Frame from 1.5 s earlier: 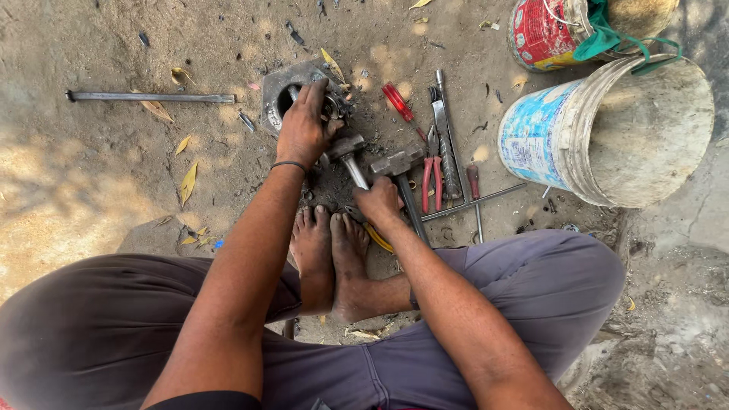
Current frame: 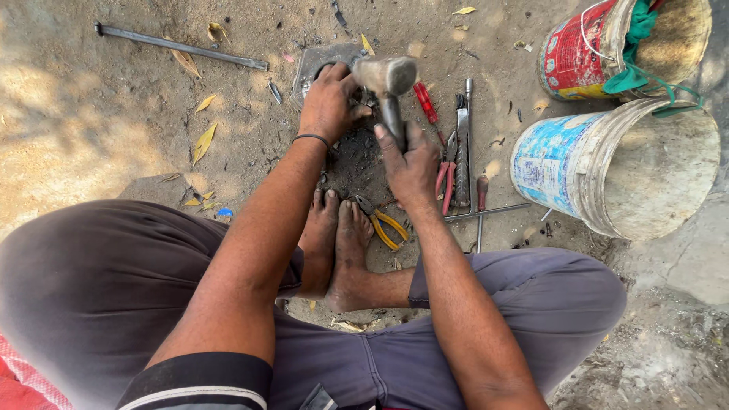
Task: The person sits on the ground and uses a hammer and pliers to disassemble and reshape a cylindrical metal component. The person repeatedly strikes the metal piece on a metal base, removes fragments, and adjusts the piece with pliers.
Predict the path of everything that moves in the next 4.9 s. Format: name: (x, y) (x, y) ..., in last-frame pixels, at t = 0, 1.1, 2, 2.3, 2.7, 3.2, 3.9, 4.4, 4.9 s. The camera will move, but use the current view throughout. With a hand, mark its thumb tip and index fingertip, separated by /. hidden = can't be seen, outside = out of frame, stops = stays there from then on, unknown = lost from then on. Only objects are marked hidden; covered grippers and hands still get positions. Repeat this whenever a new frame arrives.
small sledge hammer with shiny steel handle: (388, 97) (411, 102) (528, 75) (381, 110) (548, 72) (385, 108) (408, 145) (387, 157) (387, 157)
broken metal fragment with blue plastic: hidden hidden hidden hidden hidden hidden hidden (397, 88) (375, 56)
left hand: (375, 114)/(369, 65) (359, 114)/(358, 68) (354, 106)/(361, 67) (367, 124)/(352, 67) (363, 120)/(354, 69) (358, 126)/(359, 72) (371, 114)/(375, 95) (414, 83)/(417, 91) (400, 74)/(388, 85)
right hand: (381, 129)/(392, 140) (390, 130)/(393, 143) (480, 111)/(469, 125) (366, 139)/(375, 148) (472, 126)/(474, 124) (374, 140)/(384, 152) (400, 165)/(413, 173) (414, 126)/(421, 112) (414, 148)/(433, 144)

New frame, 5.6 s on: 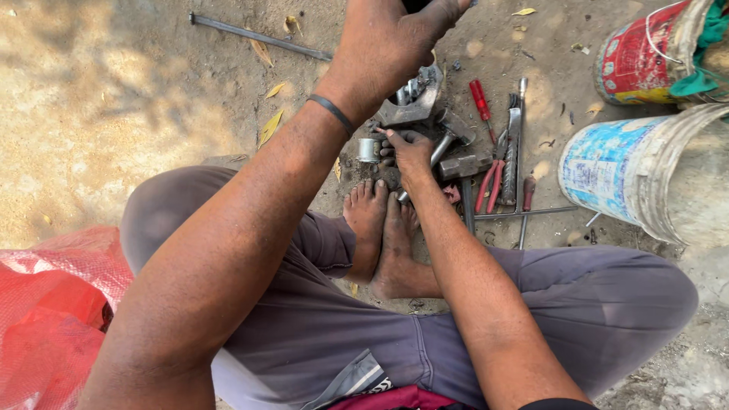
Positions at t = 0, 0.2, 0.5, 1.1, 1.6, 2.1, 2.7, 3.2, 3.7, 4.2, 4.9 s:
broken cylindrical metal component: hidden hidden hidden (418, 69) (418, 69) (418, 69) (418, 69) (426, 69) (393, 65) (511, 54) (474, 140)
broken metal fragment with blue plastic: (452, 19) (458, 14) (468, 8) (382, 25) (383, 43) (346, 91) (613, 334) (638, 288) (638, 288) (638, 288) hidden
small copper piece: (382, 131) (381, 135) (398, 124) (443, 97) hidden hidden hidden hidden hidden hidden hidden
left hand: (456, 1)/(443, 19) outside/(436, 11) (466, 10)/(436, 27) (429, 29)/(414, 18) (438, 8)/(454, 49) (409, 131)/(409, 122) outside (449, 74)/(443, 52) (427, 63)/(412, 50) (521, 43)/(532, 32) (494, 133)/(484, 124)
right hand: (385, 124)/(382, 130) (384, 127)/(382, 132) (372, 125)/(370, 131) (440, 105)/(445, 102) (651, 217)/(666, 218) (440, 221)/(452, 193) (452, 234)/(465, 212) (460, 223)/(474, 196) (462, 226)/(468, 207) (473, 215)/(484, 202) (476, 172)/(496, 151)

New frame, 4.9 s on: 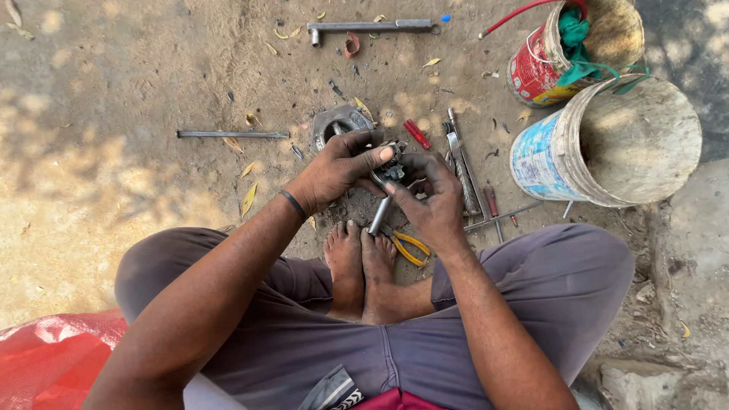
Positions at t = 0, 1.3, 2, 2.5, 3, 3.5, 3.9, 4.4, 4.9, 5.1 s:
broken cylindrical metal component: (388, 163) (398, 175) (390, 181) (392, 176) (394, 172) (397, 173) (387, 169) (377, 147) (380, 133) (371, 125)
left hand: (387, 151)/(390, 149) (401, 144)/(401, 163) (399, 145)/(400, 185) (393, 143)/(394, 181) (388, 136)/(396, 186) (389, 136)/(402, 193) (382, 135)/(391, 171) (370, 110)/(396, 135) (368, 92)/(406, 107) (362, 87)/(395, 93)
right hand: (392, 185)/(402, 165) (412, 178)/(422, 165) (400, 185)/(410, 173) (406, 182)/(414, 181) (413, 177)/(416, 166) (415, 175)/(411, 163) (417, 174)/(415, 160) (401, 205)/(407, 201) (407, 251)/(415, 231) (402, 248)/(411, 230)

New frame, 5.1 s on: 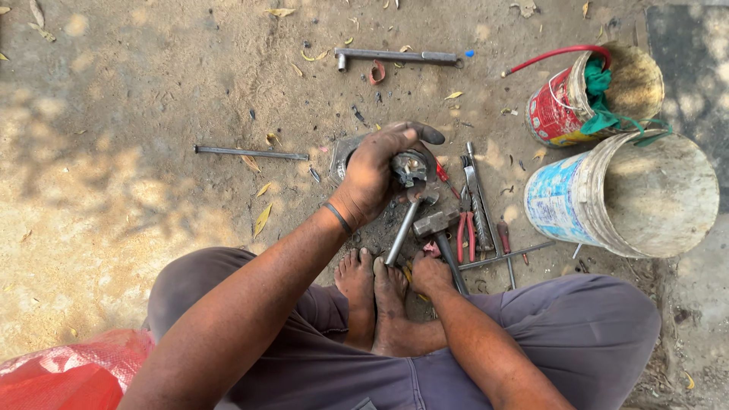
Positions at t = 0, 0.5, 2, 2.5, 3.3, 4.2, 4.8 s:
yellow-handled pliers: (412, 277) (428, 272) (424, 243) (427, 241) (435, 235) (427, 230) (439, 240)
broken cylindrical metal component: (409, 167) (398, 158) (397, 188) (396, 182) (398, 191) (390, 194) (394, 236)
left hand: (408, 133)/(438, 140) (397, 127)/(429, 132) (414, 168)/(400, 185) (402, 151)/(392, 172) (391, 153)/(405, 186) (389, 168)/(408, 167) (419, 212)/(438, 197)
right hand: (413, 278)/(422, 260) (423, 276)/(432, 271) (399, 272)/(393, 250) (406, 257)/(394, 237) (410, 238)/(422, 237) (415, 238)/(422, 226) (434, 229)/(435, 216)

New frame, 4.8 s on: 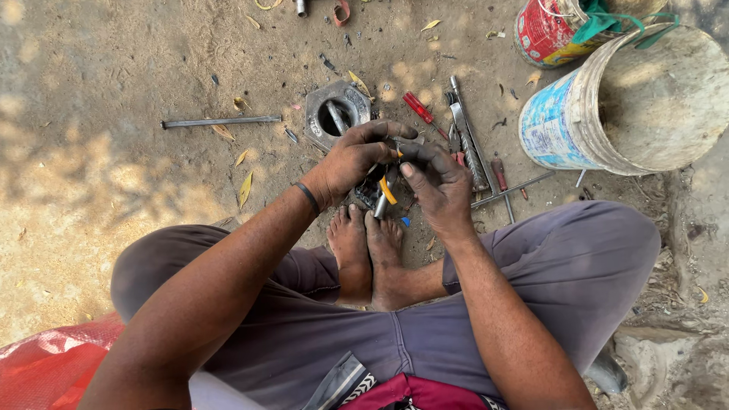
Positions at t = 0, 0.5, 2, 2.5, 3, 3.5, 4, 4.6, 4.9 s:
yellow-handled pliers: (387, 171) (391, 167) (392, 168) (390, 175) (393, 173) (394, 171) (395, 170) (393, 166) (401, 166)
left hand: (389, 153)/(410, 134) (391, 154)/(400, 151) (397, 137)/(395, 155) (406, 152)/(403, 168) (397, 148)/(402, 162) (385, 150)/(396, 155) (389, 155)/(399, 157) (395, 157)/(404, 151) (390, 154)/(398, 150)
right hand: (407, 168)/(407, 155) (426, 163)/(433, 161) (427, 164)/(424, 150) (406, 170)/(410, 159) (420, 162)/(421, 155) (425, 174)/(421, 166) (411, 165)/(412, 163) (429, 155)/(431, 152) (584, 123)/(573, 130)

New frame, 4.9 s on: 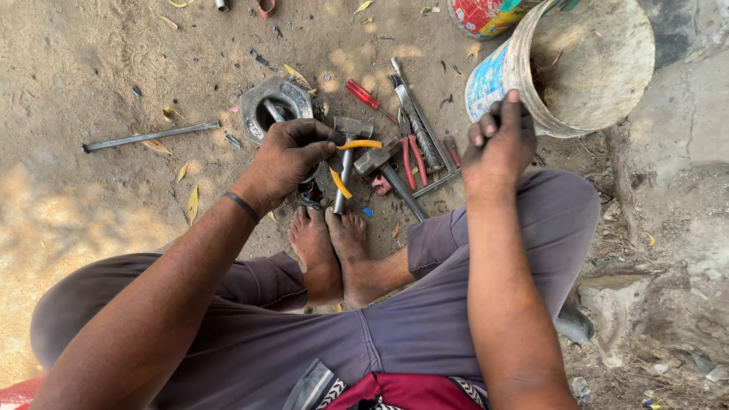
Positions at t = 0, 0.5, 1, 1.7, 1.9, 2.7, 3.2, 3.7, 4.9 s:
yellow-handled pliers: (345, 158) (341, 160) (341, 160) (340, 157) (344, 160) (332, 163) (337, 162) (348, 157) (343, 183)
broken cylindrical metal component: (310, 186) (306, 183) (306, 183) (307, 178) (322, 188) (290, 163) (292, 168) (300, 176) (346, 161)
left hand: (331, 147)/(339, 142) (327, 145)/(333, 141) (327, 147)/(336, 144) (323, 132)/(333, 135) (342, 148)/(352, 145) (297, 119)/(321, 107) (292, 107)/(331, 114) (263, 97)/(318, 140) (346, 153)/(348, 139)
right hand: (517, 91)/(508, 100) (430, 111)/(431, 93) (441, 107)/(431, 97) (532, 85)/(510, 79) (484, 96)/(457, 103) (356, 161)/(339, 139) (358, 153)/(341, 152) (369, 148)/(333, 164) (537, 148)/(548, 135)

